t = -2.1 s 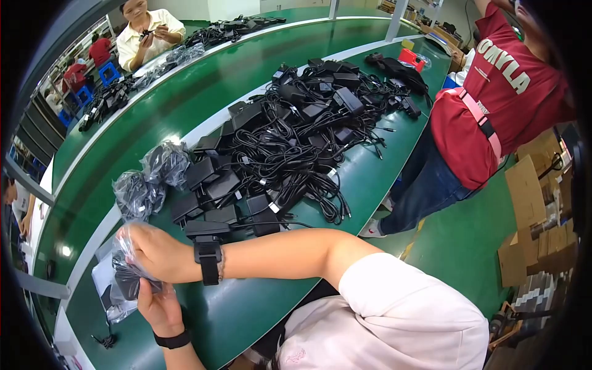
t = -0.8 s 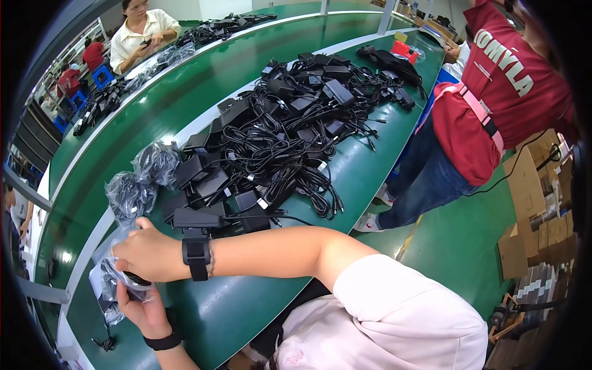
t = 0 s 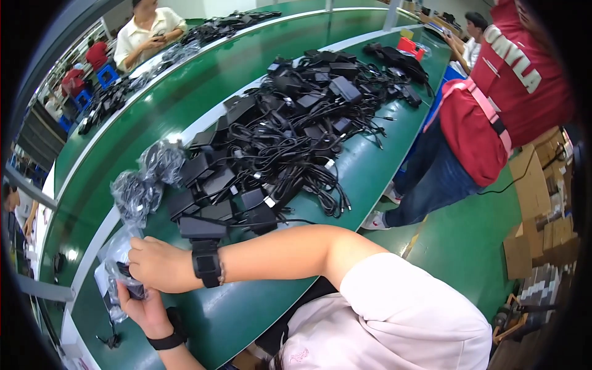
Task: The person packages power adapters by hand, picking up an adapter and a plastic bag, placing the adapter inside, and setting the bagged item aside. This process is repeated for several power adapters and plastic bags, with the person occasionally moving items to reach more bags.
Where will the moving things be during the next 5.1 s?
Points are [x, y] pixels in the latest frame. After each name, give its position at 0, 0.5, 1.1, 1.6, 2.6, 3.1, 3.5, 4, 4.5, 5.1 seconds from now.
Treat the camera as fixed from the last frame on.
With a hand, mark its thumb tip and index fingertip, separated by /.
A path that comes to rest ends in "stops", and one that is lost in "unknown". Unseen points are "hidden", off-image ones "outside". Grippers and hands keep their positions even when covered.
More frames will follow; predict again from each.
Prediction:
black power adapter in clear bag: [125, 273] [125, 262] [141, 255] [150, 248] [157, 249] [167, 266] [133, 130] [145, 170] hidden hidden
black power adapter in clear bag: [129, 188] [129, 188] [129, 188] [129, 188] [129, 188] [129, 188] [129, 188] [129, 188] [130, 169] [115, 177]
left hand: [119, 274]/[125, 258] [115, 273]/[117, 261] [141, 268]/[132, 251] [137, 263]/[124, 246] [133, 266]/[134, 267] [130, 265]/[139, 266] [127, 265]/[116, 260] [133, 268]/[122, 262] [137, 270]/[126, 265] [136, 269]/[125, 267]
right hand: [147, 281]/[146, 274] [132, 206]/[131, 203] [135, 241]/[124, 244] [141, 239]/[138, 237] [140, 242]/[138, 249] [142, 281]/[133, 260] [142, 140]/[123, 142] [151, 190]/[110, 178] [133, 175]/[108, 159] [114, 178]/[96, 179]

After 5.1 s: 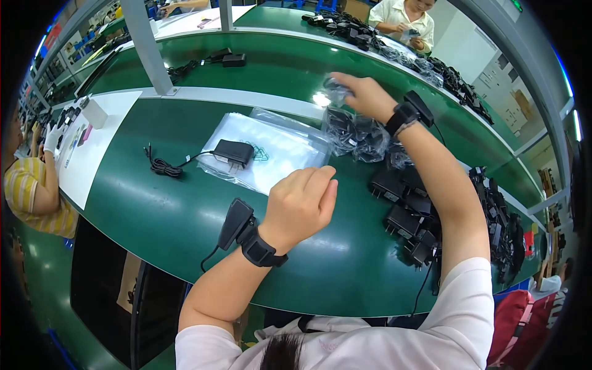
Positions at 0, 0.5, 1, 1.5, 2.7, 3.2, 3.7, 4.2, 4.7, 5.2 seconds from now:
black power adapter in clear bag: hidden [376, 118] [376, 118] [376, 118] [380, 101] [435, 174] [398, 222] [392, 214] [382, 225] [385, 216]
black power adapter in clear bag: [337, 91] [308, 110] [305, 114] stops
left hand: [329, 183]/[330, 172] [336, 187]/[338, 178] [304, 173]/[300, 155] [312, 154]/[305, 135] [375, 109]/[380, 99] [449, 170]/[445, 155] [405, 206]/[402, 197] [389, 215]/[388, 214] [389, 217]/[385, 213] [383, 198]/[385, 196]
right hand: [349, 96]/[334, 75] [312, 132]/[300, 112] [382, 153]/[373, 133] [442, 222]/[447, 202] [455, 246]/[464, 236] [463, 227]/[479, 200] [438, 204]/[428, 212] [434, 200]/[420, 200] [396, 216]/[377, 201] [419, 217]/[410, 209]

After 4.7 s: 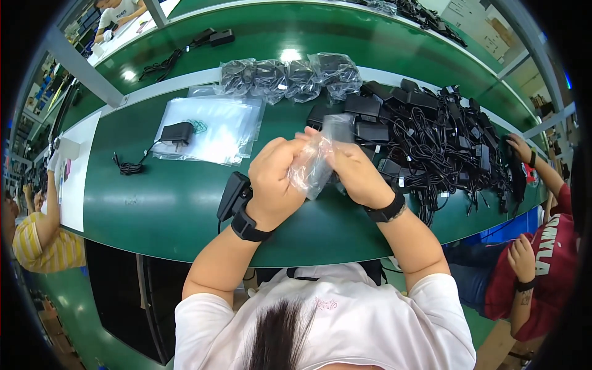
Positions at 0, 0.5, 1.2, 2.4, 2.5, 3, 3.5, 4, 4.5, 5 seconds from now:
black power adapter in clear bag: [317, 162] [319, 152] [324, 157] [341, 160] [343, 158] [339, 148] [340, 157] [326, 162] [338, 176] [326, 180]
left hand: [309, 151]/[307, 149] [304, 134]/[311, 131] [312, 137]/[316, 137] [331, 157]/[321, 153] [338, 161]/[331, 149] [324, 150]/[329, 157] [329, 160]/[329, 153] [310, 135]/[324, 149] [320, 161]/[322, 122] [308, 134]/[321, 157]
right hand: [323, 149]/[304, 139] [347, 145]/[336, 137] [343, 150]/[333, 147] [365, 141]/[349, 158] [381, 145]/[366, 155] [371, 130]/[351, 134] [355, 139]/[342, 124] [357, 139]/[346, 122] [341, 202]/[334, 153] [335, 208]/[327, 140]

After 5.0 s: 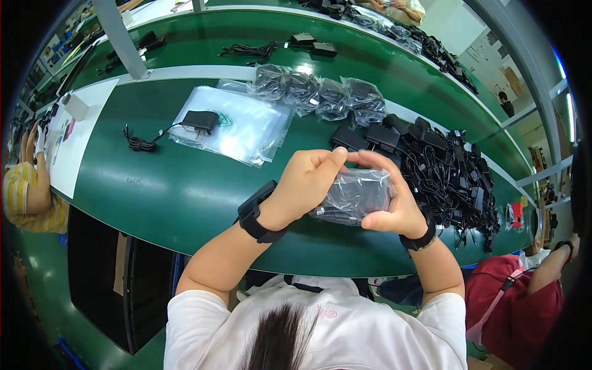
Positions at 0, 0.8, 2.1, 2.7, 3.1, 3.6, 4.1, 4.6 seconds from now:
black power adapter in clear bag: [353, 195] [323, 67] [315, 152] [336, 160] [325, 166] [323, 158] [322, 173] [320, 169]
left hand: [343, 150]/[347, 174] [309, 141]/[301, 138] [297, 142]/[316, 127] [305, 160]/[321, 147] [313, 175]/[316, 130] [306, 145]/[299, 157] [315, 156]/[312, 157] [308, 164]/[305, 166]
right hand: [360, 220]/[358, 159] [336, 75]/[319, 54] [313, 187]/[335, 130] [359, 155]/[343, 139] [348, 157]/[351, 136] [335, 186]/[335, 143] [344, 159]/[330, 169] [340, 158]/[325, 164]

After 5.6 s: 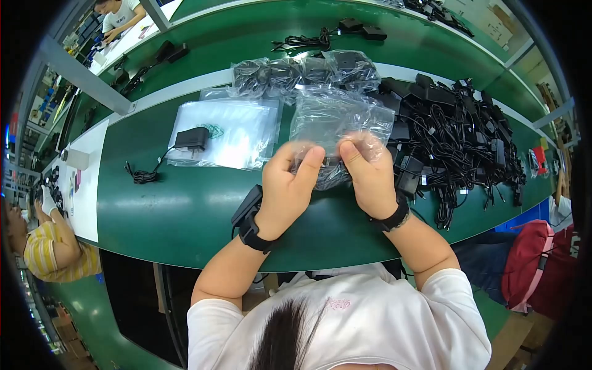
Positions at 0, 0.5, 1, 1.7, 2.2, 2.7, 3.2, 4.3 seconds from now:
black power adapter in clear bag: [333, 153] [315, 154] [325, 143] [303, 173] [291, 16] [291, 27] [303, 18] [303, 18]
black power adapter in clear bag: [353, 68] [353, 68] [353, 68] [353, 68] [353, 68] [353, 68] [353, 71] [281, 40]
left hand: [318, 152]/[316, 157] [297, 142]/[309, 145] [306, 142]/[308, 130] [296, 145]/[302, 152] [245, 136]/[231, 122] [256, 135]/[249, 127] [257, 139]/[250, 128] [264, 136]/[259, 127]
right hand: [343, 145]/[340, 147] [339, 146]/[327, 148] [346, 139]/[336, 114] [343, 141]/[317, 136] [297, 17]/[298, 7] [304, 30]/[302, 9] [359, 100]/[331, 57] [279, 45]/[273, 25]

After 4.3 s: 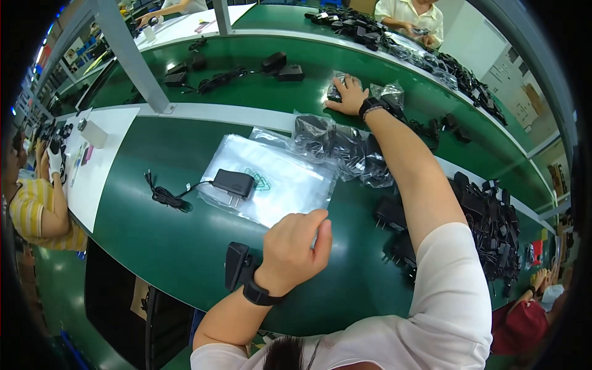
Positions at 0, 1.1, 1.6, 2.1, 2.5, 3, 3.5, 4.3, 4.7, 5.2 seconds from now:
black power adapter in clear bag: [348, 150] [348, 150] [348, 150] [348, 150] [348, 150] [348, 150] [340, 145] [439, 95] [427, 108] hidden
black power adapter in clear bag: [376, 164] [376, 164] [376, 164] [379, 148] [386, 139] [388, 97] [406, 102] stops
black power adapter in clear bag: [340, 90] [365, 94] [365, 94] [365, 94] [365, 94] hidden hidden hidden hidden hidden
black power adapter in clear bag: hidden [423, 118] [400, 101] hidden hidden hidden hidden hidden hidden hidden
left hand: [331, 220]/[332, 213] [334, 230]/[334, 220] [332, 227]/[333, 218] [325, 218]/[324, 207] [319, 218]/[321, 206] [330, 224]/[331, 216] [334, 222]/[336, 215] [334, 229]/[337, 220] [332, 225]/[334, 218] [339, 227]/[342, 220]
right hand: [343, 99]/[343, 75] [419, 126]/[408, 108] [398, 108]/[387, 74] [368, 189]/[368, 147] [381, 150]/[374, 138] [396, 101]/[387, 81] [345, 182]/[331, 129] [442, 105]/[436, 86] [431, 114]/[429, 88] [313, 152]/[297, 121]

